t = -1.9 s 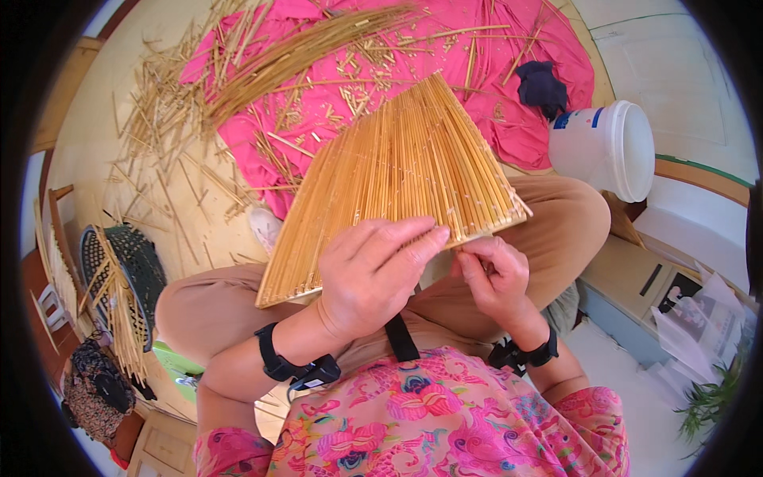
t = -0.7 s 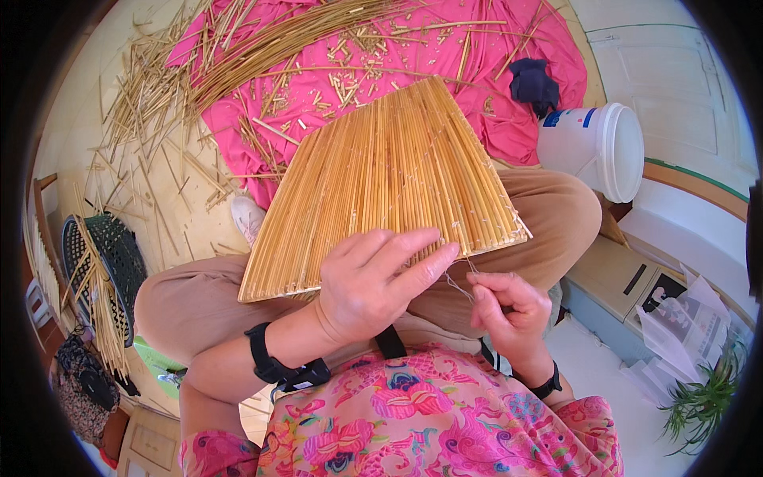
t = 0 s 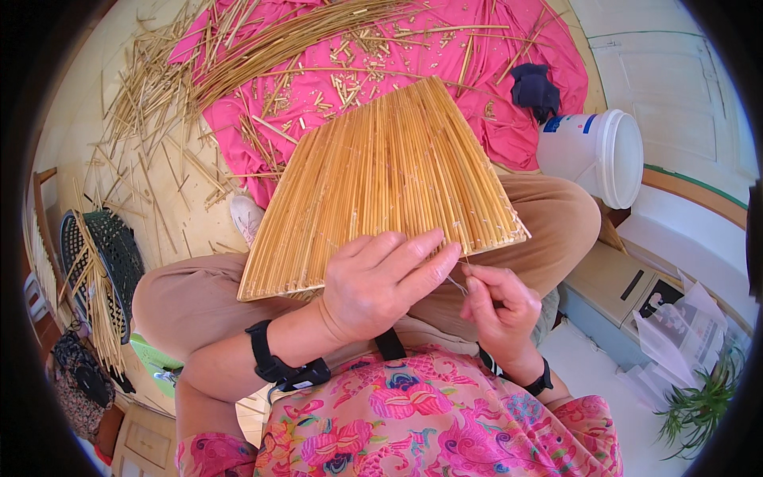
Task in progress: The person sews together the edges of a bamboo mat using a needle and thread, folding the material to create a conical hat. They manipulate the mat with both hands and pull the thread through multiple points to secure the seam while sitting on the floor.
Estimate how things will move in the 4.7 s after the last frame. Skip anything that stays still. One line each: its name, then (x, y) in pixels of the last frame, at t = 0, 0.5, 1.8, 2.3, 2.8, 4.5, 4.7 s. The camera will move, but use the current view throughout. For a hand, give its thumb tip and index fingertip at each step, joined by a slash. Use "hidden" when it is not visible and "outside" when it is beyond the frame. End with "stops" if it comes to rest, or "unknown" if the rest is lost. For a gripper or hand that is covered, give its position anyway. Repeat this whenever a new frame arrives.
bamboo mat: (384, 185) (380, 188) (358, 115) (296, 108) (291, 106) stops
sewing needle with white thread: (466, 264) (463, 268) (412, 168) (289, 86) (295, 78) (297, 91) (303, 83)
left hand: (421, 274)/(450, 248) (419, 276)/(448, 251) (334, 163)/(325, 129) (262, 111)/(234, 80) (256, 109)/(229, 77) (261, 110)/(234, 79) (260, 109)/(236, 79)
right hand: (470, 279)/(466, 270) (467, 281)/(467, 271) (426, 200)/(427, 191) (311, 118)/(319, 110) (325, 121)/(325, 108) (342, 111)/(349, 101) (344, 109)/(351, 101)

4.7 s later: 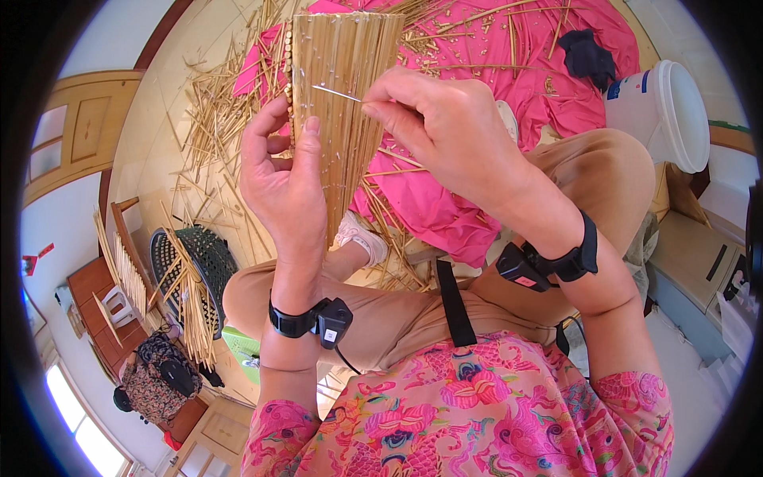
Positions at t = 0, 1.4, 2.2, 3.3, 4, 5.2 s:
bamboo mat: (337, 110) (340, 107) (341, 103) (417, 158) (417, 163) (420, 154)
left hand: (313, 121)/(287, 102) (317, 123)/(287, 103) (320, 124)/(294, 103) (461, 243)/(476, 220) (468, 247)/(483, 223) (466, 226)/(480, 203)
right hand: (378, 107)/(383, 100) (379, 128)/(390, 128) (379, 127)/(384, 123) (520, 237)/(519, 234) (527, 244)/(522, 235) (513, 236)/(512, 232)

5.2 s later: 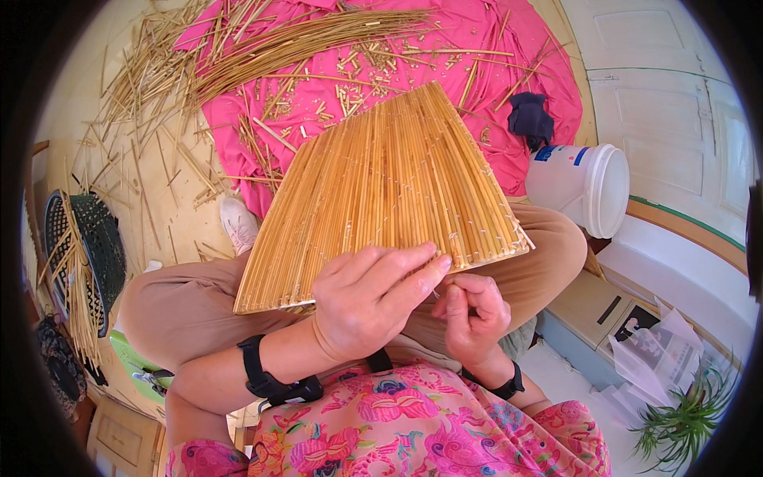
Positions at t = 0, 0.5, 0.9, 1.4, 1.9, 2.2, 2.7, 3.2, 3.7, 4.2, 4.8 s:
bamboo mat: (384, 193) (386, 187) (387, 187) (368, 128) (327, 102) (327, 104) (341, 109) (373, 169) (370, 174) (370, 178) (371, 224)
sewing needle with white thread: hidden (454, 274) (457, 266) (421, 199) (330, 127) (334, 126) (358, 142) (440, 250) hidden hidden hidden
left hand: (417, 279)/(439, 261) (413, 269)/(439, 245) (411, 256)/(437, 242) (343, 179)/(349, 143) (286, 140)/(265, 97) (286, 142)/(265, 96) (312, 163)/(302, 119) (391, 260)/(416, 237) (399, 267)/(423, 252) (398, 269)/(422, 251) (391, 301)/(415, 288)
right hand: (447, 286)/(448, 284) (452, 290)/(453, 288) (453, 283)/(454, 278) (439, 234)/(435, 224) (367, 168)/(362, 160) (367, 166)/(365, 156) (401, 174)/(393, 163) (450, 258)/(449, 250) (453, 265)/(451, 259) (454, 263)/(454, 261) (484, 281)/(485, 267)

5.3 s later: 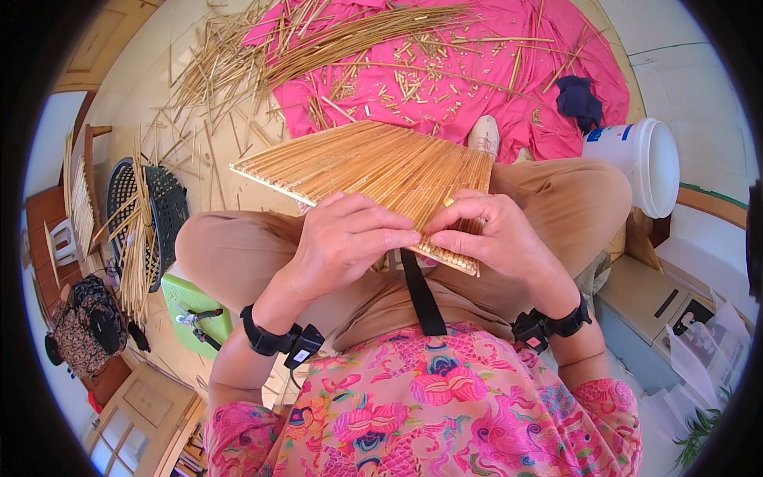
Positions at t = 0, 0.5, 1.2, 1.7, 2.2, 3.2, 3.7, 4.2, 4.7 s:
bamboo mat: (384, 173) (388, 187) (378, 189) (373, 196) (354, 198) (351, 179) (352, 174) stops
sewing needle with white thread: hidden (497, 127) (683, 97) (597, 147) (395, 255) (366, 254) (366, 263) stops
left hand: (389, 242)/(412, 236) (393, 268)/(412, 264) (376, 266)/(391, 262) (351, 263)/(324, 252) (332, 236)/(342, 220) (330, 221)/(335, 206) stops
right hand: (439, 238)/(440, 233) (505, 116)/(503, 119) (684, 98)/(686, 93) (531, 162)/(528, 159) (408, 269)/(406, 268) (383, 260)/(385, 256) (387, 269)/(386, 264) (390, 269)/(395, 266) (386, 271)/(384, 267)

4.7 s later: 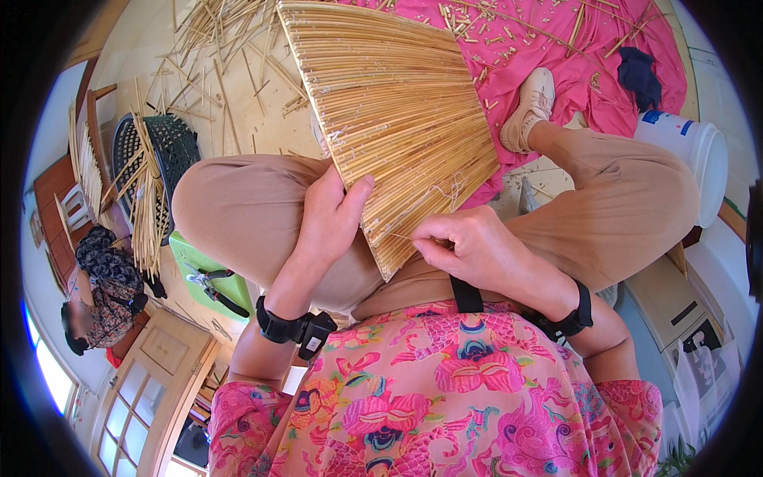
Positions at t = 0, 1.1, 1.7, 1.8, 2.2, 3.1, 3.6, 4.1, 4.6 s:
bamboo mat: (391, 119) (398, 118) (411, 116) (415, 116) (425, 111) (440, 106) (445, 104) (440, 109) (391, 26)
left hand: (365, 180)/(368, 163) (376, 177)/(380, 169) (391, 177)/(393, 175) (392, 177)/(394, 172) (401, 170)/(401, 162) (423, 152)/(423, 145) (430, 155)/(420, 152) (423, 144)/(421, 149) (332, 128)/(352, 118)
right hand: (423, 244)/(422, 239) (427, 242)/(434, 245) (428, 235)/(440, 238) (429, 233)/(441, 236) (428, 223)/(429, 221) (458, 219)/(467, 218) (465, 218)/(466, 214) (509, 208)/(522, 171) (493, 207)/(489, 181)

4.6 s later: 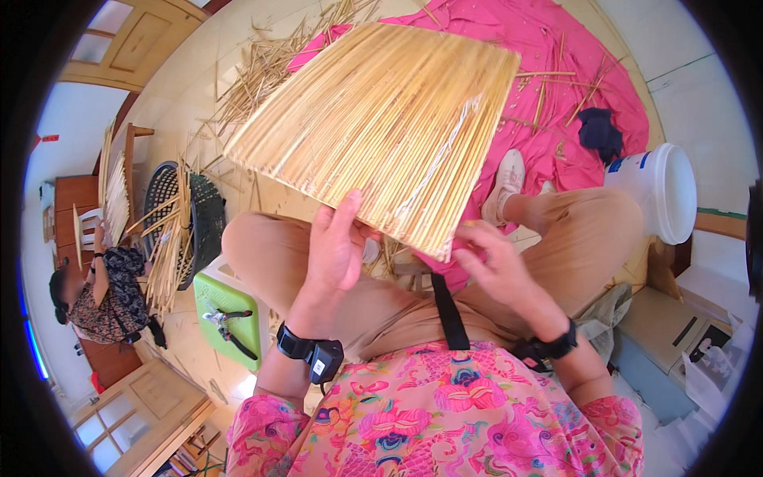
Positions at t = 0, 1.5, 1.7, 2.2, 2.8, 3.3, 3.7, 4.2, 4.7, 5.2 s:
bamboo mat: (387, 129) (386, 145) (368, 122) (376, 143) (386, 150) (384, 150) (385, 149) (381, 146) (386, 145) (389, 143)
sewing needle with white thread: hidden hidden hidden (530, 147) (649, 213) (718, 255) (648, 248) (443, 233) hidden hidden
left hand: (352, 190)/(364, 187) (402, 172)/(416, 194) (370, 144)/(385, 164) (393, 165)/(413, 183) (408, 179)/(428, 193) (407, 180)/(427, 193) (406, 179)/(427, 193) (397, 174)/(419, 191) (403, 175)/(426, 193) (405, 178)/(427, 189)
right hand: (462, 249)/(457, 231) (443, 202)/(439, 193) (454, 226)/(455, 226) (560, 154)/(550, 150) (670, 185)/(668, 195) (725, 250)/(720, 259) (527, 178)/(534, 159) (458, 197)/(456, 212) (487, 165)/(472, 155) (481, 158)/(476, 161)

